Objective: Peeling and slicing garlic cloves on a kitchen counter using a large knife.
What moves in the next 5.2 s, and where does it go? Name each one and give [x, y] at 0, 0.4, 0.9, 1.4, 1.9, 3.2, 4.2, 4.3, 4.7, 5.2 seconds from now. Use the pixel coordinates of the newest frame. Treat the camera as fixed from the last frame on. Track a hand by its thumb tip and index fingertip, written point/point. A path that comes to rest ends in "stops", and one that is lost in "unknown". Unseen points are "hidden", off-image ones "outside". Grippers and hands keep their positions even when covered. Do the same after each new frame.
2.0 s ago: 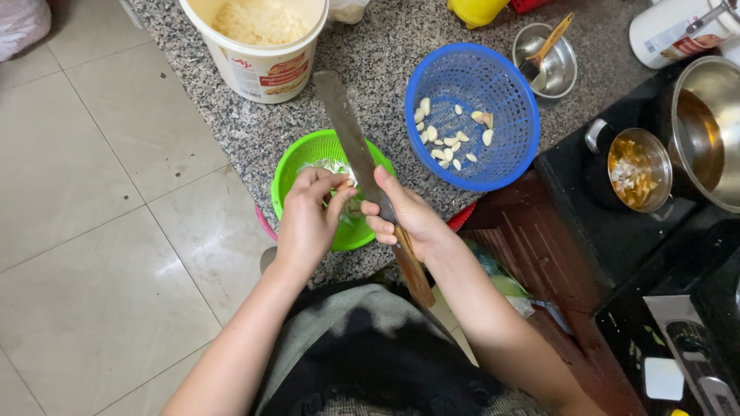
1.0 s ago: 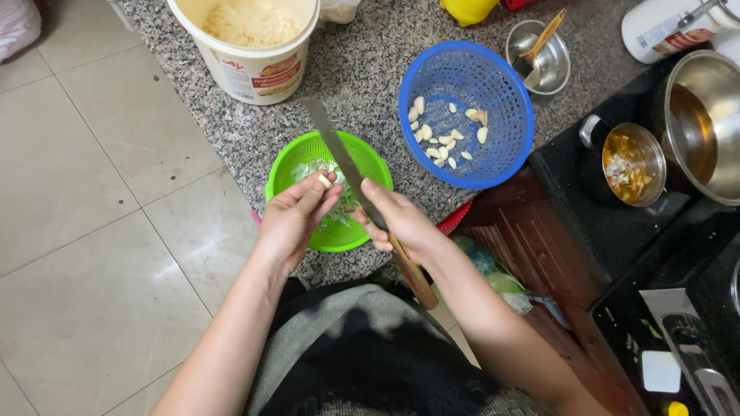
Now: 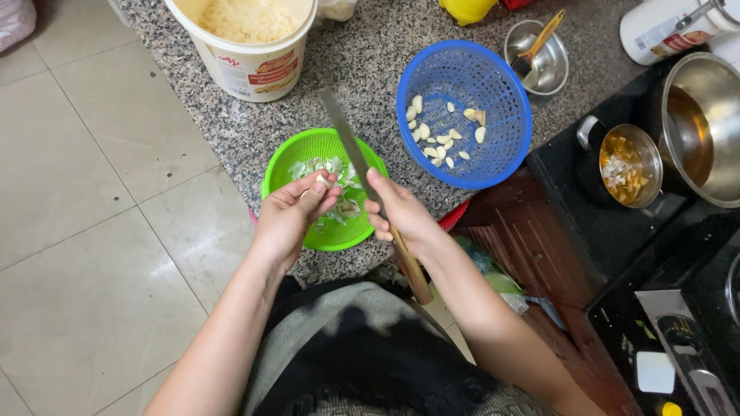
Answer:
large knife with wooden handle: [375, 196] [363, 208] [346, 205] [358, 201] [353, 202] [356, 198] [356, 198] [368, 194] [370, 194] [358, 196]
right hand: [373, 165]/[367, 189] [350, 187]/[340, 181] [337, 202]/[329, 170] [361, 187]/[342, 181] [351, 193]/[336, 178] [353, 165]/[354, 195] [354, 177]/[356, 202] [366, 167]/[366, 193] [368, 164]/[366, 188] [361, 176]/[347, 192]

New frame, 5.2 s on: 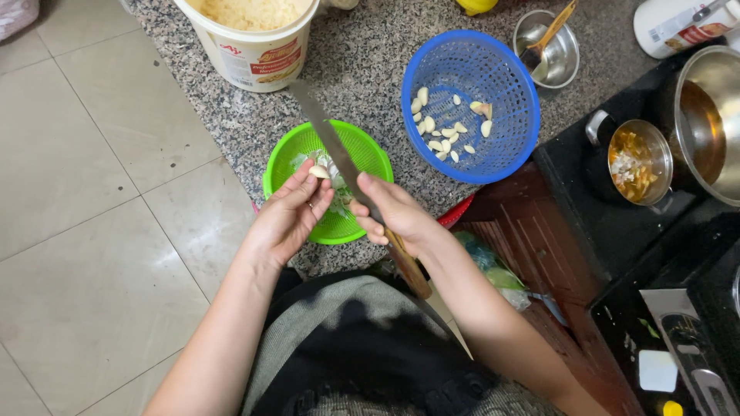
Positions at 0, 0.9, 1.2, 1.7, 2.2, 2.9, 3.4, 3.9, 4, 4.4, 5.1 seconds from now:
large knife with wooden handle: [361, 191] [354, 198] [368, 194] [352, 196] [352, 197] [359, 195] [352, 198] [367, 194] [370, 187] [477, 130] [363, 198]
garlic clove: [319, 171] [325, 172] [321, 176] [321, 176] [325, 177] [322, 178] [322, 177] [355, 185] [358, 182] [468, 115] [434, 96]
garlic clove: hidden hidden hidden hidden hidden hidden hidden [325, 199] [327, 197] [324, 190] [325, 180]
left hand: [309, 178]/[314, 161] [313, 175]/[318, 165] [313, 180]/[318, 167] [313, 181]/[317, 169] [316, 179]/[322, 175] [317, 187]/[322, 167] [321, 185]/[321, 172] [361, 207]/[348, 184] [363, 210]/[349, 182] [328, 201]/[332, 173] [335, 192]/[338, 168]
right hand: [364, 170]/[349, 186] [352, 180]/[339, 174] [365, 169]/[351, 178] [350, 189]/[339, 174] [351, 189]/[340, 173] [353, 184]/[346, 170] [352, 190]/[339, 172] [349, 192]/[354, 167] [355, 190]/[358, 167] [464, 119]/[475, 104] [357, 201]/[344, 166]

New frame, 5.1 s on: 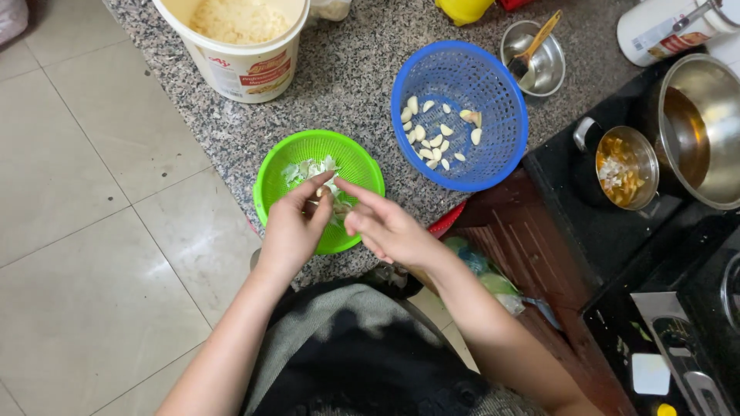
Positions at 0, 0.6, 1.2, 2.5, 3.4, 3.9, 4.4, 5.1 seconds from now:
large knife with wooden handle: [358, 208] [352, 211] [373, 205] [349, 207] [366, 202] [354, 204] [347, 204] [372, 200]
left hand: [330, 202]/[333, 178] [329, 207]/[321, 195] [317, 186]/[316, 176] [329, 201]/[321, 181] [324, 193]/[323, 178] [312, 192]/[316, 176] [322, 197]/[317, 179] [315, 192]/[313, 175]
right hand: [352, 212]/[339, 177] [345, 204]/[332, 184] [372, 180]/[358, 199] [353, 202]/[336, 183] [364, 181]/[348, 188] [351, 190]/[338, 189] [349, 197]/[334, 183] [368, 173]/[351, 184]

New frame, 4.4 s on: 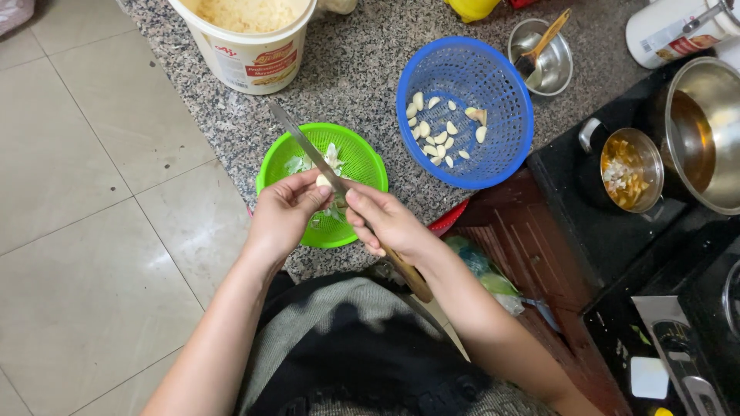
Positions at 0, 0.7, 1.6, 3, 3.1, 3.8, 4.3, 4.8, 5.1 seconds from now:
large knife with wooden handle: [350, 199] [375, 195] [357, 197] [350, 198] [346, 199] [355, 196] [348, 202] [355, 195] [351, 195]
garlic clove: [324, 180] [315, 179] [328, 181] [313, 176] [314, 177] [309, 172] [317, 175] stops
left hand: [325, 191]/[321, 173] [318, 186]/[317, 169] [322, 184]/[325, 173] [321, 188]/[307, 171] [323, 188]/[308, 171] [309, 182]/[306, 160] [318, 183]/[310, 166] stops
right hand: [353, 192]/[337, 177] [372, 167]/[354, 179] [355, 181]/[341, 182] [356, 183]/[334, 193] [351, 184]/[329, 179] [355, 177]/[337, 180] [342, 195]/[332, 169] [358, 183]/[343, 169] [351, 184]/[338, 166]

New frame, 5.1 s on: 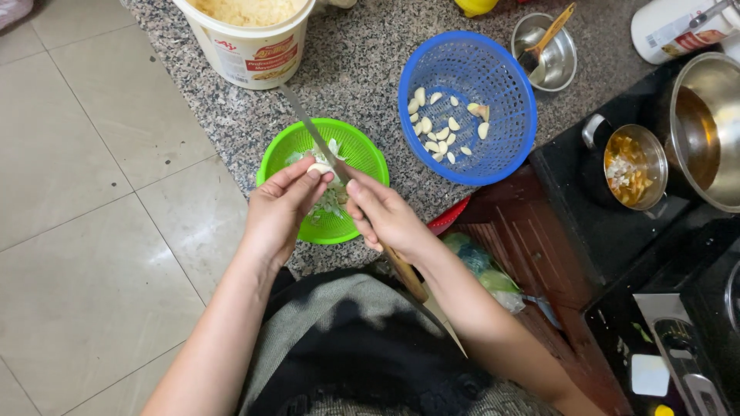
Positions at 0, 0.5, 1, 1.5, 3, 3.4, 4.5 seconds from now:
left hand: [316, 176]/[313, 161] [323, 177]/[317, 164] [323, 177]/[316, 165] [320, 175]/[315, 165] [330, 180]/[327, 173] [323, 178]/[333, 169] [323, 179]/[326, 170]
right hand: [353, 181]/[340, 162] [349, 186]/[337, 163] [351, 181]/[339, 157] [357, 179]/[343, 160] [364, 174]/[343, 180] [369, 166]/[359, 191] [360, 175]/[343, 167]

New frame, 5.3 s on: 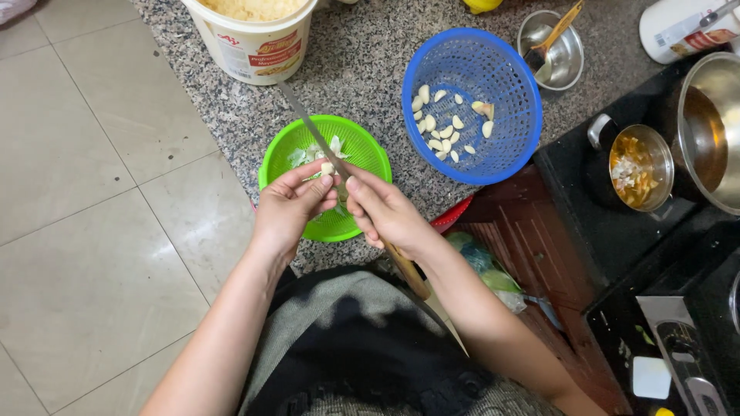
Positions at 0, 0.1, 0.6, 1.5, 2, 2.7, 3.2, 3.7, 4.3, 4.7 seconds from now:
large knife with wooden handle: [353, 190] [353, 190] [353, 191] [364, 190] [374, 195] [417, 189] [416, 191] [389, 194] [388, 202] [385, 200]
garlic clove: [327, 169] [326, 169] [325, 167] [325, 159] [452, 136] hidden hidden hidden hidden hidden
left hand: [326, 180]/[323, 163] [325, 180]/[323, 163] [314, 172]/[318, 162] [326, 169]/[323, 146] [458, 120]/[444, 122] [328, 188]/[332, 183] [302, 197]/[304, 201] [324, 197]/[324, 194] [307, 191]/[315, 194] [332, 189]/[331, 182]
right hand: [353, 180]/[339, 159] [355, 180]/[341, 160] [355, 183]/[341, 165] [351, 188]/[356, 167] [369, 197]/[368, 186] [416, 162]/[401, 165] [415, 163]/[398, 168] [388, 180]/[374, 172] [384, 183]/[375, 174] [381, 187]/[370, 176]

